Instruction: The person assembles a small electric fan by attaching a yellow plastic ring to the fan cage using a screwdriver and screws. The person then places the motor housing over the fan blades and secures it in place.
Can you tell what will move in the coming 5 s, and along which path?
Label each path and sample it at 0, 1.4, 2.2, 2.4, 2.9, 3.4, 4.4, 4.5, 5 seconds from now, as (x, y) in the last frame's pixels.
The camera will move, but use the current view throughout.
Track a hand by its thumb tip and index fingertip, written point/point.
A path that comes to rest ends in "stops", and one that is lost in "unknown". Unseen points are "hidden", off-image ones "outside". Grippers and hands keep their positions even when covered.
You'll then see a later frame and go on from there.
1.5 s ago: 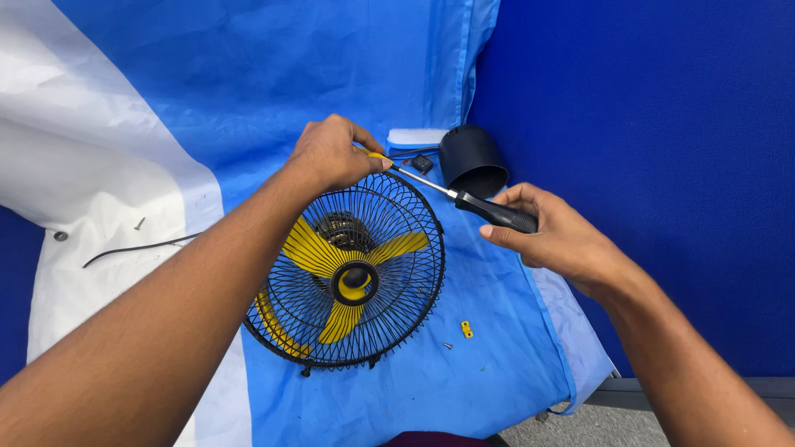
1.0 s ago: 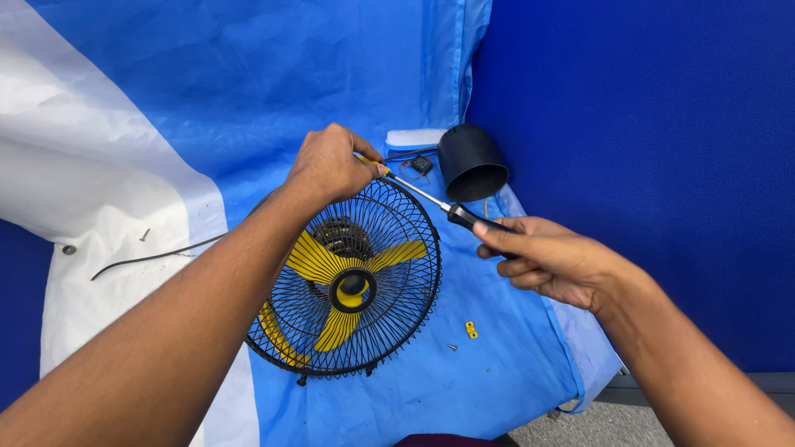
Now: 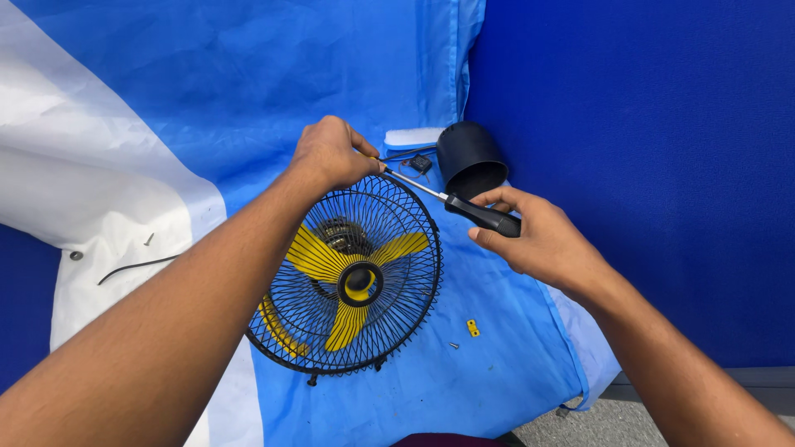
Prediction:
yellow plastic ring: (268, 314) (256, 301) (258, 301) (256, 299) (254, 299) (252, 292) (266, 229) (258, 230) (251, 218)
left hand: (381, 171)/(372, 158) (377, 172)/(376, 162) (380, 172)/(379, 160) (378, 170)/(378, 160) (379, 170)/(379, 158) (375, 172)/(375, 160) (352, 154)/(367, 154) (354, 160)/(364, 160) (355, 163)/(361, 157)
right hand: (472, 234)/(474, 211) (481, 206)/(484, 193) (465, 204)/(470, 239) (478, 216)/(486, 217) (480, 219)/(483, 211) (465, 208)/(459, 215) (478, 215)/(466, 213) (481, 215)/(468, 212) (473, 220)/(460, 212)

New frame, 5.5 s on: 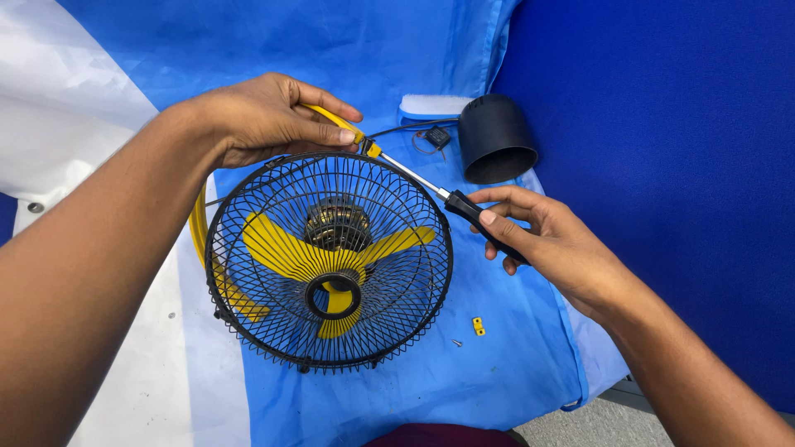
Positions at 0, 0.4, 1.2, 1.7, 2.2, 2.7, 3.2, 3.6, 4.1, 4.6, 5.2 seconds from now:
black-handled screwdriver: (460, 204) (459, 200) (459, 198) (467, 197) (469, 198) (470, 144) (396, 112) (382, 113) (380, 106) stops
yellow plastic ring: (199, 217) (191, 263) (165, 141) (170, 139) (179, 137) (181, 133) (166, 144) (178, 148) (235, 215) (213, 297) (222, 313)
left hand: (343, 135)/(355, 120) (344, 144)/(357, 126) (349, 148)/(357, 127) (351, 150)/(359, 131) (352, 144)/(361, 130) (349, 144)/(357, 131) (343, 142)/(350, 129) (344, 146)/(350, 132) (344, 157)/(365, 144) (337, 143)/(356, 122) (339, 145)/(351, 125)
right hand: (482, 222)/(466, 209) (482, 211)/(467, 199) (485, 216)/(468, 198) (492, 213)/(475, 196) (492, 216)/(477, 196) (453, 169)/(466, 190) (390, 158)/(381, 137) (377, 162)/(368, 144) (371, 162)/(374, 144) stops

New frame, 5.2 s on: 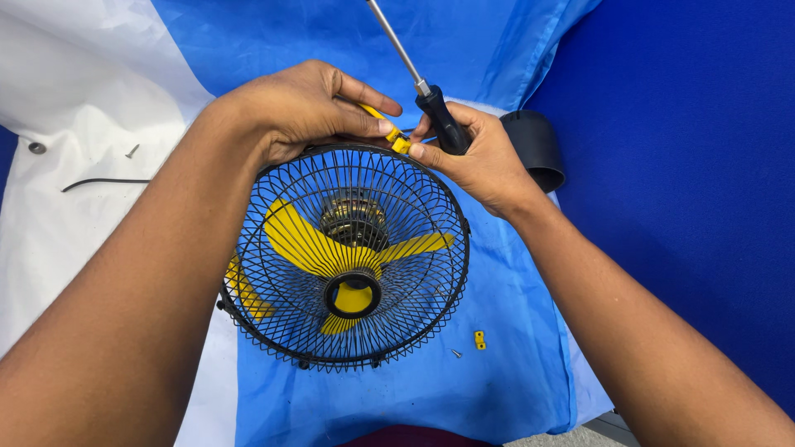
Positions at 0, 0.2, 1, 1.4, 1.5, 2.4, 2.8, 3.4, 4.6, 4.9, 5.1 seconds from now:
black-handled screwdriver: (429, 99) (429, 100) (430, 97) (434, 99) (437, 100) (444, 99) (444, 98) (438, 102) (431, 110) (423, 114) (422, 114)
yellow plastic ring: (236, 276) (236, 278) (236, 226) (250, 206) (253, 203) (254, 200) (251, 197) (255, 208) stops
left hand: (385, 131)/(398, 115) (382, 130)/(395, 115) (380, 128)/(391, 114) (380, 130)/(396, 121) (380, 131)/(396, 122) (386, 128)/(400, 123) (386, 138)/(404, 129) (398, 154)/(399, 133) (403, 162)/(409, 139) stops

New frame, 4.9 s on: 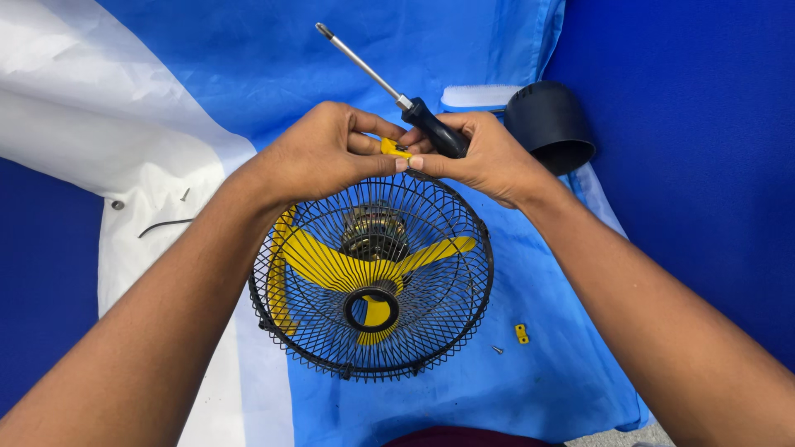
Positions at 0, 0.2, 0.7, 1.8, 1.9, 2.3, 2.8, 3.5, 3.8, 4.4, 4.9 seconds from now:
yellow plastic ring: (277, 248) (278, 248) (277, 251) (274, 259) (274, 261) (274, 271) (275, 275) (275, 274) (276, 265) (279, 258) (275, 283)
right hand: (415, 164)/(409, 143) (414, 170)/(405, 146) (417, 171)/(413, 155) (419, 167)/(416, 158) (417, 170)/(415, 161) (418, 166)/(421, 156) (419, 163)/(423, 154) (418, 161)/(420, 147) (418, 164)/(415, 154) stops

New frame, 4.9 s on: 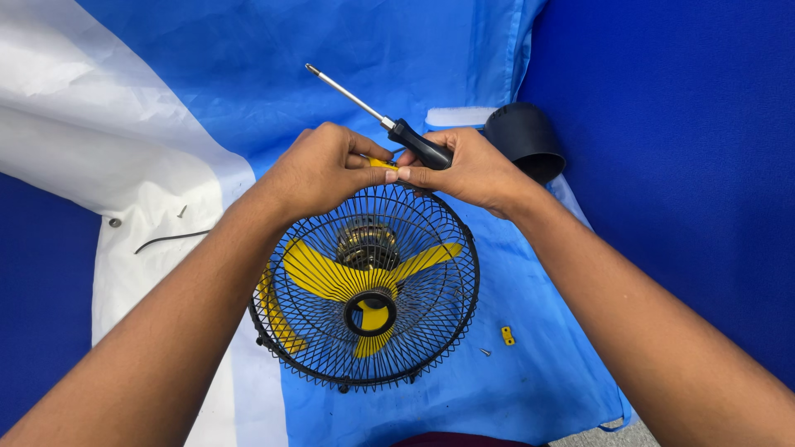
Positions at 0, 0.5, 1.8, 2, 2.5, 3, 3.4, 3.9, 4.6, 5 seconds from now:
black-handled screwdriver: (399, 130) (404, 127) (412, 131) (421, 133) (423, 137) (421, 136) (440, 139) (506, 216) (493, 214) (487, 218)
yellow plastic ring: (266, 286) (272, 287) (278, 186) (266, 185) (287, 196) (302, 333) (300, 333) (294, 319) stops
left hand: (392, 182)/(384, 159) (401, 179)/(393, 154) (408, 177)/(389, 150) (412, 176)/(392, 148) (422, 180)/(398, 156) (410, 179)/(394, 162) (408, 181)/(392, 164) (405, 177)/(388, 162) stops
right hand: (403, 174)/(401, 169) (405, 174)/(404, 167) (410, 173)/(405, 165) (416, 174)/(412, 166) (421, 177)/(415, 168) (421, 177)/(415, 166) (432, 177)/(433, 168) (512, 235)/(511, 224) (494, 226)/(496, 232) (488, 229)/(493, 238)

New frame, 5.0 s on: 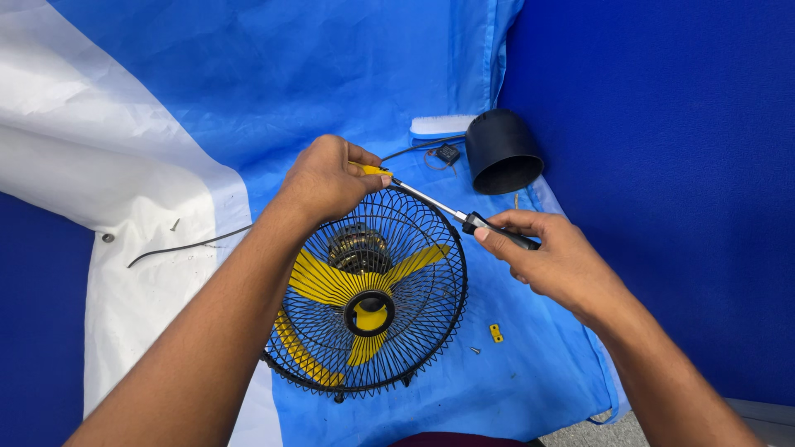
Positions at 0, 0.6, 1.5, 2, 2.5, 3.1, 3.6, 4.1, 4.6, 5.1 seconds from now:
black-handled screwdriver: (473, 223) (469, 225) (476, 215) (474, 228) (478, 222) (480, 217) (473, 216) (472, 207) (471, 208) (466, 210)
left hand: (389, 185)/(374, 170) (388, 182)/(373, 169) (389, 184)/(380, 169) (388, 184)/(381, 169) (389, 182)/(382, 167) (391, 182)/(382, 165) (390, 180)/(381, 166) (389, 179)/(381, 164) (386, 177)/(378, 164) (384, 166)/(380, 160)
right hand: (474, 234)/(479, 242) (480, 230)/(480, 246) (513, 209)/(502, 230) (511, 228)/(498, 248) (511, 224)/(486, 244) (506, 188)/(482, 237) (487, 227)/(492, 241) (488, 229)/(493, 219) (485, 233)/(494, 230) (480, 244)/(493, 238)

